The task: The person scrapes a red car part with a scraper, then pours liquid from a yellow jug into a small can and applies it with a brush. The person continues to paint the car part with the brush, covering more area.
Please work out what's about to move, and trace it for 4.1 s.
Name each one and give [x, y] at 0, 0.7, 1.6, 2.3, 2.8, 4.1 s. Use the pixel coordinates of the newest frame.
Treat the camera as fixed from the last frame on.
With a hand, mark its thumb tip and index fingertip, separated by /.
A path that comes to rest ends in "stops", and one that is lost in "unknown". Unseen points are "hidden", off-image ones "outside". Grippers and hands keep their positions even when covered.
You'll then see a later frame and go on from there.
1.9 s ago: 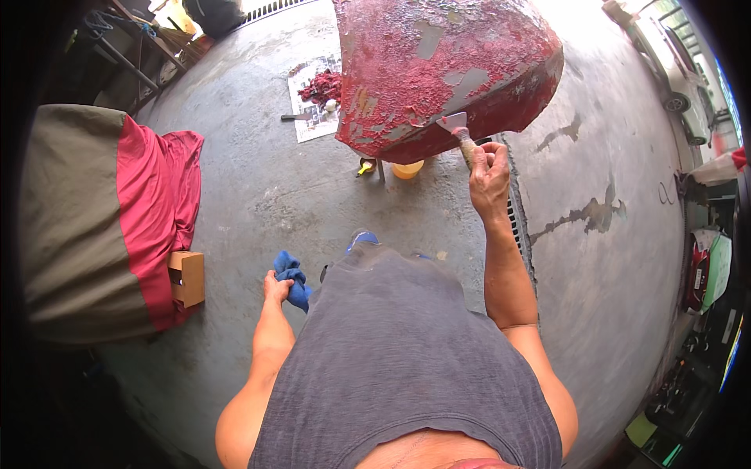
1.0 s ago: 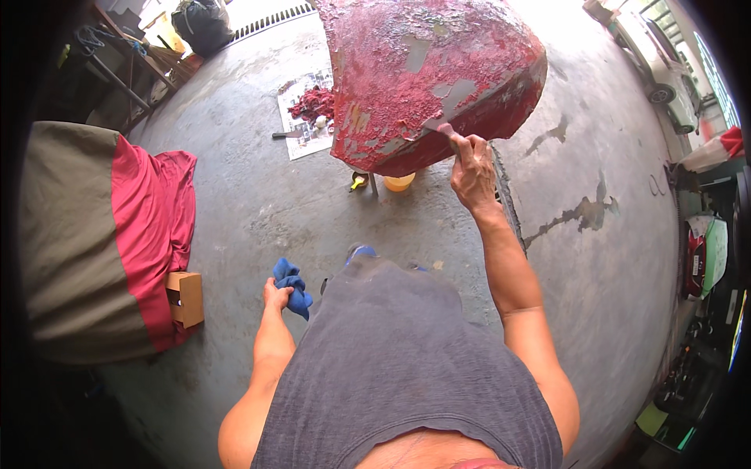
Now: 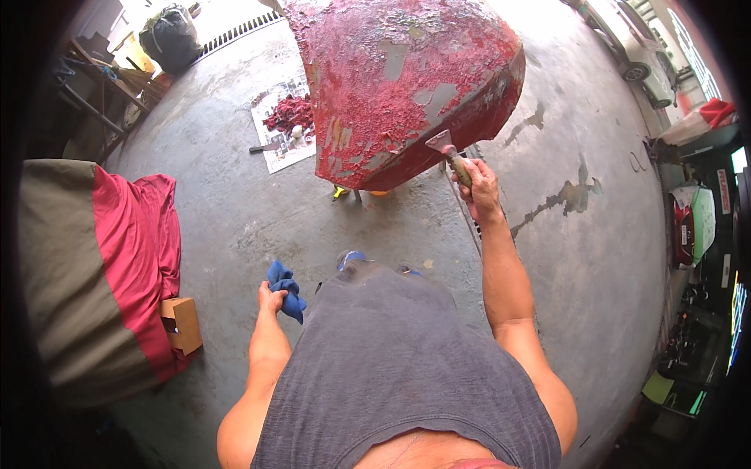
wooden-handled scraper: [452, 156] [448, 139] [526, 170] [476, 178] [456, 166] [468, 158]
blue cloth: [286, 291] [285, 280] [281, 275] [283, 318] [270, 340] [280, 318]
left hand: [286, 293]/[269, 281] [284, 283]/[267, 272] [279, 281]/[265, 269] [289, 328]/[260, 320] [279, 353]/[251, 346] [291, 333]/[265, 328]
right hand: [467, 160]/[461, 164] [451, 158]/[456, 139] [523, 183]/[524, 179] [478, 193]/[476, 185] [459, 180]/[454, 175] [467, 166]/[467, 157]

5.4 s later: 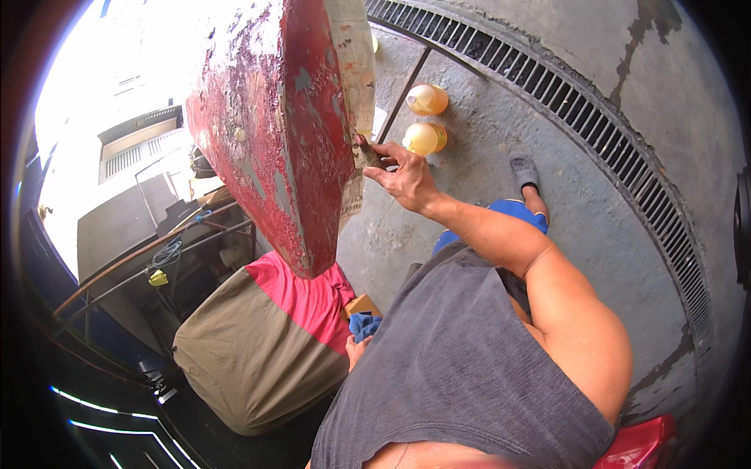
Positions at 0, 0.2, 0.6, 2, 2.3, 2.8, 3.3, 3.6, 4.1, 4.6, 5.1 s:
wooden-handled scraper: [367, 151] [365, 139] [364, 108] [195, 9] [255, 27] [269, 58] outside outside outside [352, 3] [360, 17]
blue cloth: [364, 326] [365, 326] [372, 325] [441, 320] [457, 306] [448, 298] [448, 311] [422, 325] [426, 343] [443, 337] [453, 330]
left hand: [369, 337]/[354, 335] [371, 337]/[356, 335] [377, 336]/[363, 335] [447, 321]/[433, 321] [462, 310]/[450, 309] [450, 301]/[438, 303] [461, 315]/[447, 319] [437, 336]/[423, 337] [438, 337]/[420, 338] [455, 335]/[438, 337] [466, 331]/[449, 334]
right hand: [365, 170]/[372, 148] [363, 160]/[371, 138] [361, 128]/[370, 109] [212, 6]/outside [248, 21]/[268, 14] [254, 46]/[270, 41] outside outside outside [368, 10]/[364, 3] [378, 21]/[370, 14]

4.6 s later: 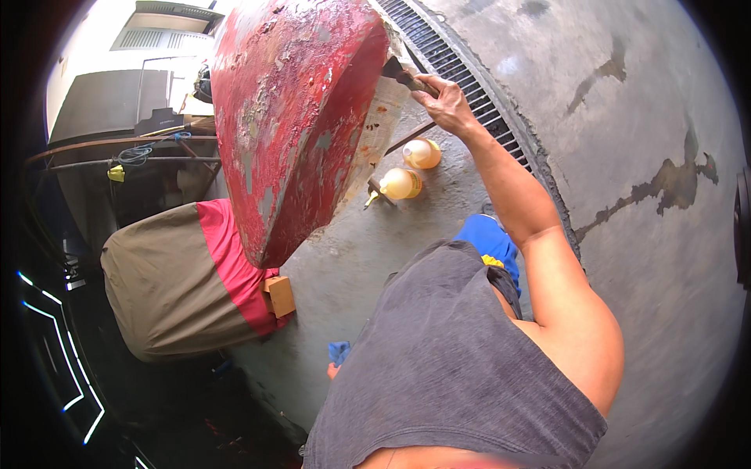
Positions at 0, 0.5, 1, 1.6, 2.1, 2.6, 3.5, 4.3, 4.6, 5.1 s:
wooden-handled scraper: [405, 77] [402, 98] [378, 109] [324, 60] [337, 63] [368, 40] [438, 79] [402, 108] [397, 115] [405, 141]
blue cloth: [339, 352] [349, 350] [358, 344] [399, 345] [397, 349] [391, 344] [379, 342] [379, 347] [380, 348] [375, 344]
left hand: [349, 355]/[335, 350] [358, 356]/[344, 351] [369, 355]/[355, 352] [405, 353]/[392, 352] [400, 354]/[387, 353] [393, 349]/[378, 349] [383, 348]/[368, 348] stops
right hand: [413, 95]/[415, 81] [414, 113]/[412, 99] [394, 120]/[390, 106] [330, 52]/[325, 51] [361, 56]/[339, 56] [375, 36]/[384, 43] [447, 92]/[451, 83] [412, 114]/[407, 99] [406, 121]/[401, 106] [414, 147]/[413, 134]

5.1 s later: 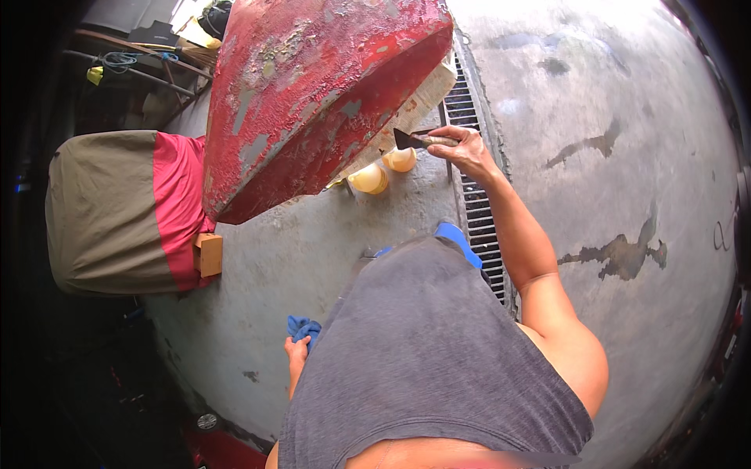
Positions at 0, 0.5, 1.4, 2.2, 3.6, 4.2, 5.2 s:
wooden-handled scraper: [421, 141] outside [384, 0] [299, 86] [203, 180] [204, 149] [232, 145]
blue cloth: [304, 329] [318, 327] [322, 347] [331, 366] [217, 312] [192, 181] [201, 136]
left hand: [308, 337]/[292, 334] [321, 334]/[304, 329] [318, 352]/[302, 353] [335, 367]/[326, 368] [221, 303]/[216, 302] [188, 184]/[185, 177] [199, 137]/[199, 130]
right hand: [430, 149]/[429, 137] outside outside [316, 84]/[325, 83] [209, 191]/[218, 187] [209, 159]/[219, 156] [242, 152]/[247, 154]

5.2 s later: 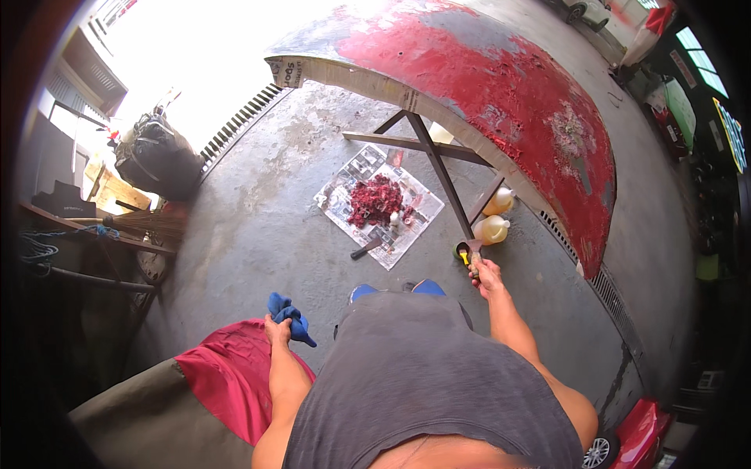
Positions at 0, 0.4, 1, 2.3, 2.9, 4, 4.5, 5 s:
wooden-handled scraper: [475, 254] [481, 295] [474, 274] [416, 251] [409, 248] stops
blue cloth: [290, 318] [295, 286] [293, 311] [344, 258] [353, 257] [360, 263] stops
yellow-handled paintbrush: [465, 256] [465, 256] [465, 256] [465, 256] [465, 256] [447, 267] [453, 265] [442, 256]
left hand: [289, 320]/[271, 314] [294, 289]/[279, 277] [292, 312]/[277, 301] [355, 262]/[347, 253] [359, 256]/[342, 251] [374, 246]/[370, 238] [439, 273]/[435, 277] [444, 266]/[444, 269]
right hand: [475, 259]/[473, 260] [481, 297]/[480, 298] [475, 283]/[476, 284] [419, 260]/[420, 259] [416, 251]/[417, 248] [448, 273]/[447, 277] [458, 278]/[451, 278] [450, 271]/[444, 272]

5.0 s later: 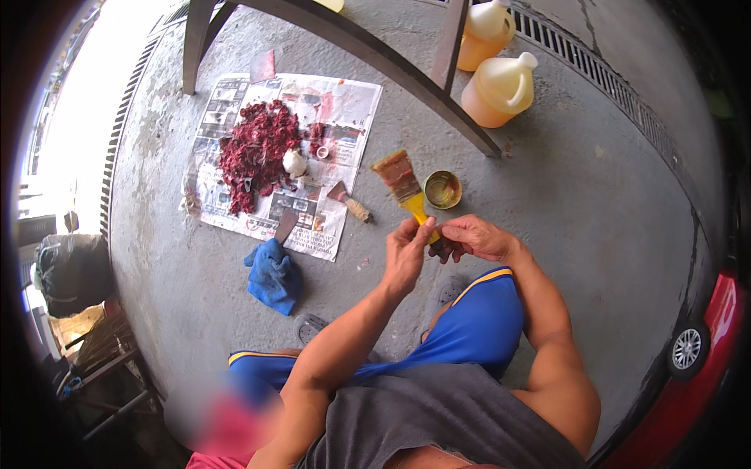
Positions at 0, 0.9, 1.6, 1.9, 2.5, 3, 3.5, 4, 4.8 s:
yellow-handled paintbrush: [410, 199] [247, 236] [337, 186] [340, 178] [102, 326] [162, 237] [192, 242] [200, 242] [183, 243]
plastic jug of yellow liquid: [498, 90] [498, 90] [498, 90] [498, 90] [512, 96] [529, 208] [491, 246] [498, 237] [491, 234]
white jug cap: [528, 60] [542, 55] [405, 200] [393, 208] [143, 301] [207, 239] [237, 242] [241, 238] [233, 253]
left hand: [427, 221]/[433, 222] [252, 255]/[268, 261] [407, 220]/[378, 213] [399, 214]/[370, 200] [147, 310]/[138, 319] [215, 243]/[202, 251] [246, 250]/[224, 235] [249, 248]/[228, 233] [240, 261]/[221, 250]
right hand: [447, 224]/[435, 231] [529, 56]/[537, 55] [406, 222]/[410, 187] [411, 218]/[420, 185] [546, 78]/[549, 81] [551, 163]/[549, 148] [469, 194]/[469, 192] stops

